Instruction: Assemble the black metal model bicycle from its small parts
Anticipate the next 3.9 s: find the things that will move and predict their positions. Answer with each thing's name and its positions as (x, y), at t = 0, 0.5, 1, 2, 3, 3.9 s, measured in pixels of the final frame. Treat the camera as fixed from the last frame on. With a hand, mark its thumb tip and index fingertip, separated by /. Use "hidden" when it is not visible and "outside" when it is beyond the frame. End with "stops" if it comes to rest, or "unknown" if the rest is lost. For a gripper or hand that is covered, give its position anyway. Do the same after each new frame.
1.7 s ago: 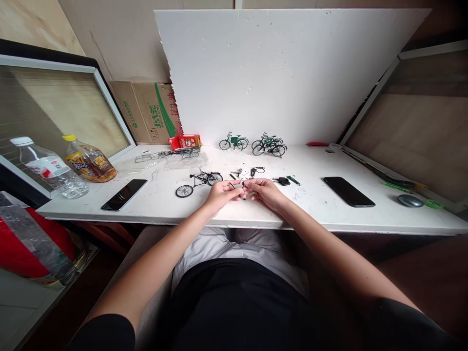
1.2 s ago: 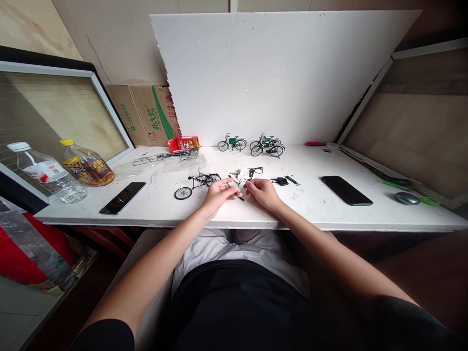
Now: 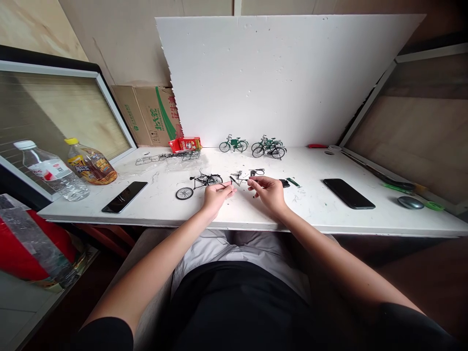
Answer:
small black-handled screwdriver: (256, 194) (254, 188) (254, 188) (254, 188) (252, 182) (251, 182)
right hand: (250, 180)/(249, 181) (245, 185)/(247, 185) (245, 187)/(246, 186) (244, 186)/(243, 187) (249, 181)/(252, 193) (247, 183)/(250, 193)

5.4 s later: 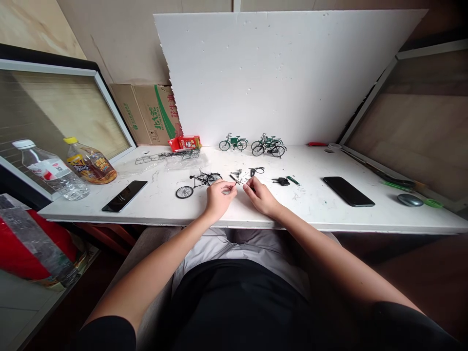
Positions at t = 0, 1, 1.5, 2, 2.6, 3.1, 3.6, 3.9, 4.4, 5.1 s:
black model bicycle frame with rear wheel: (207, 179) (207, 179) (207, 179) (208, 179) (249, 166) (248, 175) (246, 177) (245, 177) stops
small black-handled screwdriver: (252, 179) (257, 176) (264, 175) (261, 177) (264, 178) (266, 175) (260, 179) (259, 180) stops
left hand: (237, 189)/(237, 185) (241, 188)/(231, 177) (214, 173)/(210, 169) (199, 173)/(194, 183) (233, 178)/(231, 179) (240, 183)/(234, 181) (241, 195)/(239, 186) (238, 190)/(234, 184) (240, 191)/(236, 184) (242, 194)/(236, 187)
right hand: (244, 185)/(247, 190) (245, 183)/(255, 186) (245, 183)/(262, 183) (244, 185)/(259, 185) (245, 184)/(261, 184) (246, 183)/(262, 184) (243, 187)/(258, 185) stops

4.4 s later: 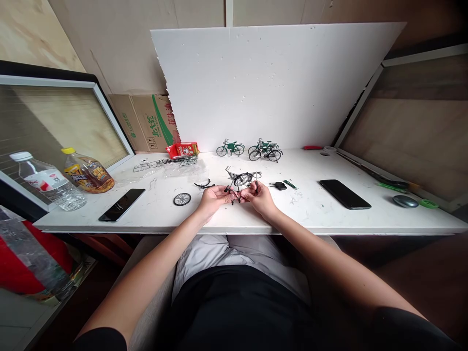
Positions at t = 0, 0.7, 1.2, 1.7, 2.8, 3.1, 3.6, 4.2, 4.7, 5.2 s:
black model bicycle frame with rear wheel: (239, 181) (238, 181) (239, 182) (240, 184) (235, 180) (228, 177) (232, 177) (234, 181) (235, 182) (228, 181)
small black-handled screwdriver: (256, 185) (253, 187) (251, 188) (251, 189) (247, 186) (247, 185) (246, 193) stops

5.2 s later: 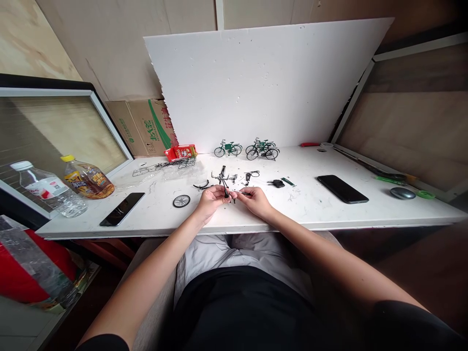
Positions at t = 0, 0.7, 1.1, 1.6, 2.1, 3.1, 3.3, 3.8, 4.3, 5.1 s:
right hand: (234, 193)/(236, 200) (234, 193)/(236, 201) (235, 191)/(238, 200) (236, 191)/(241, 200) (235, 193)/(237, 202) (234, 191)/(236, 200) (239, 186)/(239, 192) (241, 187)/(238, 188) (243, 189)/(238, 192) (234, 194)/(232, 197)

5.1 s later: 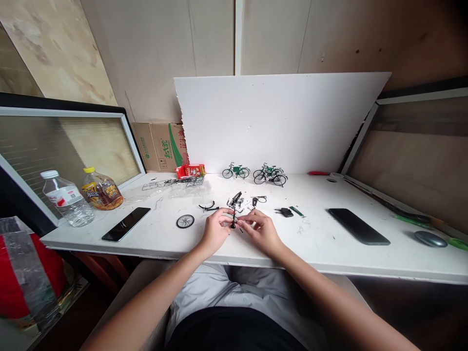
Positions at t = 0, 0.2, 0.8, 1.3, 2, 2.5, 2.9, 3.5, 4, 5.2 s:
small V-shaped black frame piece: (235, 222) (233, 222) (229, 243) (227, 238) (241, 217) (243, 216) stops
small black-handled screwdriver: (251, 222) (250, 224) (252, 219) (253, 229) (255, 214) (257, 214) (256, 215) (263, 214) stops
left hand: (234, 226)/(233, 215) (237, 225)/(233, 218) (237, 220)/(230, 213) (232, 213)/(226, 210) (232, 212)/(226, 209) (239, 220)/(231, 214) (236, 217)/(233, 216) (236, 220)/(235, 217) (243, 230)/(237, 224) (237, 219)/(234, 217)
right hand: (239, 222)/(237, 224) (239, 222)/(235, 223) (243, 216)/(240, 220) (225, 243)/(230, 241) (245, 209)/(244, 217) (249, 207)/(246, 216) (249, 209)/(248, 219) (256, 205)/(251, 211) (249, 210)/(246, 216) (250, 210)/(248, 212)

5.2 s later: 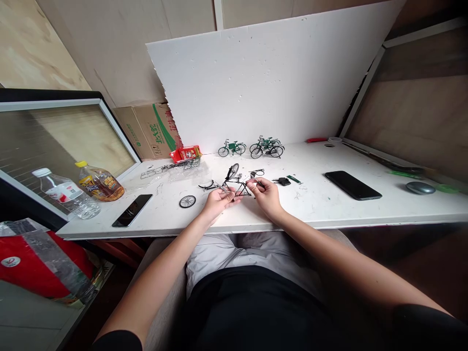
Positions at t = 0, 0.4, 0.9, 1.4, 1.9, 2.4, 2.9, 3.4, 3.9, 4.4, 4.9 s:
black model bicycle frame with rear wheel: (231, 179) (229, 179) (225, 177) stops

